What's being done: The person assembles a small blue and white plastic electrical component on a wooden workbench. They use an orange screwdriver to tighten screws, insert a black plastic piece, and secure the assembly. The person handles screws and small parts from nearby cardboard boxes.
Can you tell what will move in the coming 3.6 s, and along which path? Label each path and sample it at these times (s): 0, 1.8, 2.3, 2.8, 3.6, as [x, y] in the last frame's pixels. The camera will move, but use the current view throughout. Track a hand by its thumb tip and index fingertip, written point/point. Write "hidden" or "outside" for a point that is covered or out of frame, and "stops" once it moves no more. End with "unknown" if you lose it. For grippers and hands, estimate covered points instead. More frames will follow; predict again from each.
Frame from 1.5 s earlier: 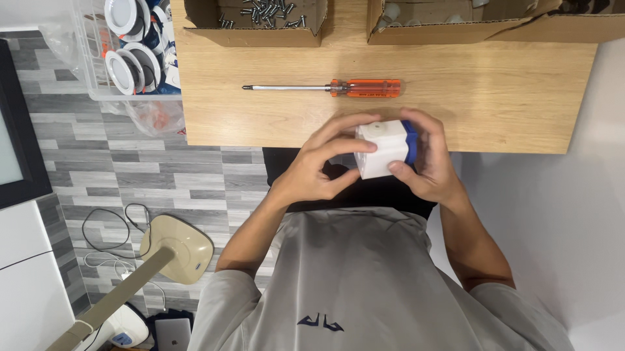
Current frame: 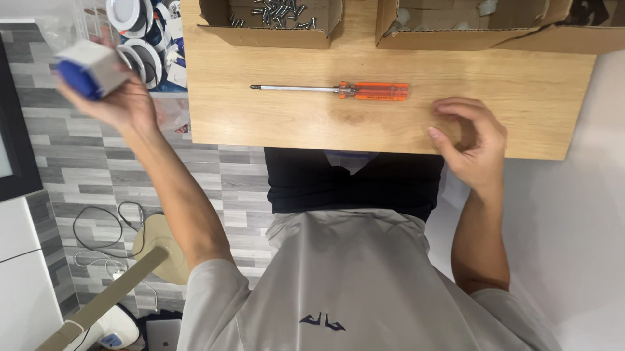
right hand: [431, 131]/[443, 116] [424, 147]/[430, 133] [423, 147]/[426, 136] [424, 147]/[428, 136] [604, 9]/[616, 9]

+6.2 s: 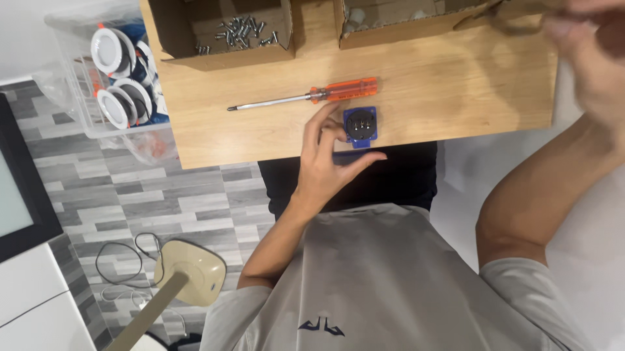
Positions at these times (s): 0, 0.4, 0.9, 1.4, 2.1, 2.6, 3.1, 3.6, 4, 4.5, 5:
black square gasket: [518, 20] [392, 123] [372, 119] [368, 116] [367, 116] [367, 116] [367, 117] [367, 119] [366, 122] [366, 127] [364, 133]
left hand: [384, 162]/[348, 146] [367, 149]/[356, 132] [356, 132]/[364, 132] [353, 127]/[363, 125] [355, 126]/[363, 124] [355, 132]/[361, 132] [353, 136]/[361, 140] [361, 142]/[362, 142] [372, 148]/[353, 136] [372, 152]/[351, 128] [353, 136]/[354, 118]
right hand: [533, 30]/[561, 17] [398, 130]/[396, 132] [386, 126]/[386, 128] [384, 124]/[382, 124] [381, 123]/[379, 122] [380, 126]/[378, 126] [385, 123]/[377, 130] [386, 124]/[378, 130] [390, 123]/[385, 114] [379, 116]/[377, 113] [383, 125]/[379, 119]

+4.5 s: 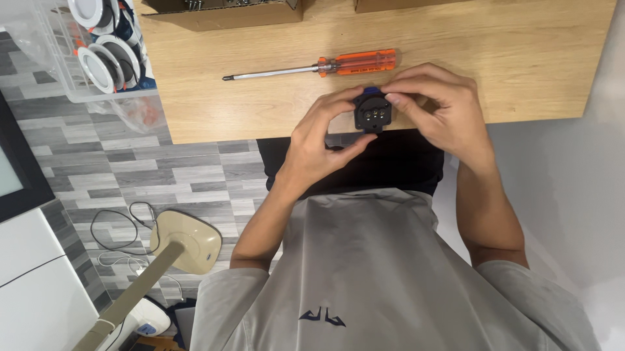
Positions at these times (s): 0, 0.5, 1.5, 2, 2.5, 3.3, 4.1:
blue socket with black terminal core: [372, 110] [370, 116] [355, 126] [346, 124] [336, 126] [375, 118] [376, 116]
black square gasket: [372, 111] [370, 118] [355, 126] [346, 124] [336, 126] hidden hidden
left hand: [377, 139]/[356, 112] [357, 122]/[360, 101] [366, 151]/[364, 112] [359, 161]/[351, 96] [346, 165]/[323, 105] [389, 160]/[376, 97] [385, 149]/[384, 100]
right hand: [388, 98]/[386, 94] [392, 110]/[388, 102] outside unknown

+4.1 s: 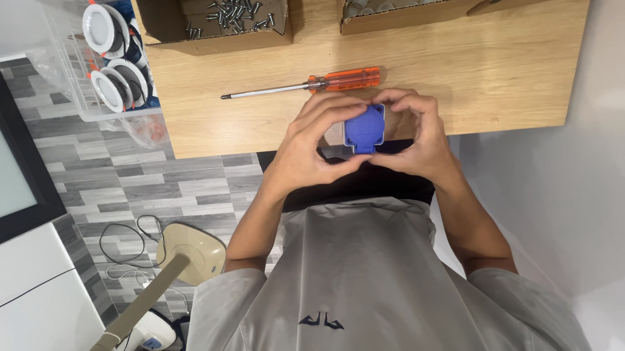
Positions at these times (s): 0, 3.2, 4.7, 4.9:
blue socket with black terminal core: [364, 129] [373, 135] [362, 146] [364, 151]
small white plastic plug: hidden [460, 43] [394, 137] [393, 137]
left hand: [374, 159]/[369, 113] [387, 164]/[372, 123] [382, 161]/[355, 139] [377, 164]/[354, 150]
right hand: [360, 154]/[395, 113] [470, 57]/[468, 41] [394, 146]/[399, 133] [392, 147]/[396, 132]

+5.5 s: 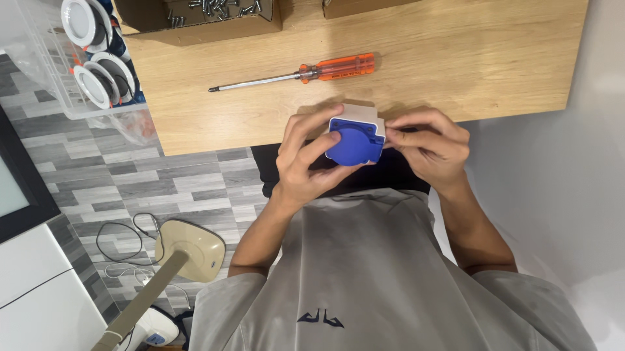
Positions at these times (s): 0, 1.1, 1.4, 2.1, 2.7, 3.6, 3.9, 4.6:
blue socket with black terminal core: [353, 143] [326, 138] [331, 127] [333, 107] [333, 109] stops
white plastic socket housing: [357, 117] [329, 114] [329, 107] [330, 107] [330, 110] stops
orange-handled screwdriver: [307, 73] [302, 69] [309, 64] outside outside [436, 98] [438, 101] [440, 106]
small metal screw: hidden hidden hidden hidden hidden [284, 110] [283, 115] [294, 121]
left hand: [374, 158]/[345, 137] [349, 158]/[313, 138] [354, 148]/[319, 124] [357, 127]/[323, 104] [353, 142]/[318, 104] [286, 128]/[279, 109] [289, 125]/[286, 114] [296, 128]/[298, 117]
right hand: [387, 137]/[389, 135] [336, 80]/[336, 53] [356, 76]/[362, 51] outside outside [520, 103]/[530, 81] [527, 107]/[536, 82] [532, 105]/[546, 66]

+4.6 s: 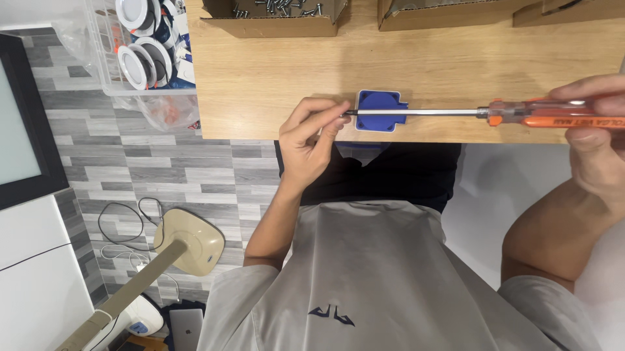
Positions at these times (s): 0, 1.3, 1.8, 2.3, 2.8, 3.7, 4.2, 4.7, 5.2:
orange-handled screwdriver: [496, 113] [488, 58] [462, 59] [448, 59] [448, 71] [438, 81] [440, 88] [447, 82] [428, 82]
small metal screw: [345, 114] [402, 94] [408, 93] [400, 94] [402, 94] [397, 95] [397, 95] [405, 95] hidden
left hand: [343, 122]/[348, 111] [420, 143]/[395, 82] [418, 134]/[395, 86] stops
right hand: [585, 123]/[601, 89] [556, 66]/[529, 57] [480, 55]/[476, 40] outside/[464, 6] [441, 94]/[461, 68] [466, 32]/[509, 29] [434, 76]/[441, 85] [459, 134]/[473, 27] [485, 63]/[468, 81]

